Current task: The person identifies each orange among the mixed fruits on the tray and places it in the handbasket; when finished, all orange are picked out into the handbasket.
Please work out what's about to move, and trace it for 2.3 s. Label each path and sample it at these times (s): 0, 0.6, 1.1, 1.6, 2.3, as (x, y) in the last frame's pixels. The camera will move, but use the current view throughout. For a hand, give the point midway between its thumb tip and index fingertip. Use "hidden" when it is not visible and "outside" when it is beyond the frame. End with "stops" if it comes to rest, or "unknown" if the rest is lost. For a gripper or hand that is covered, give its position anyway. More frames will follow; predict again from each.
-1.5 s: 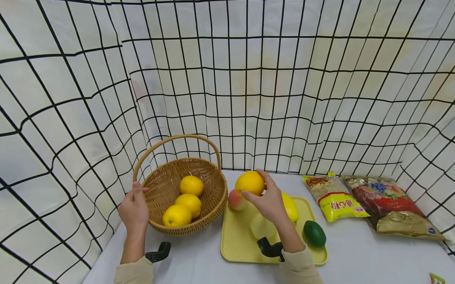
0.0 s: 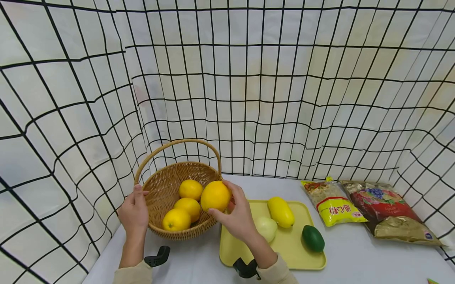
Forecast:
yellow-orange orange: (215, 197) (208, 201) (206, 203) (207, 208) (206, 208)
right hand: (207, 194) (199, 197) (196, 201) (198, 201) (205, 196)

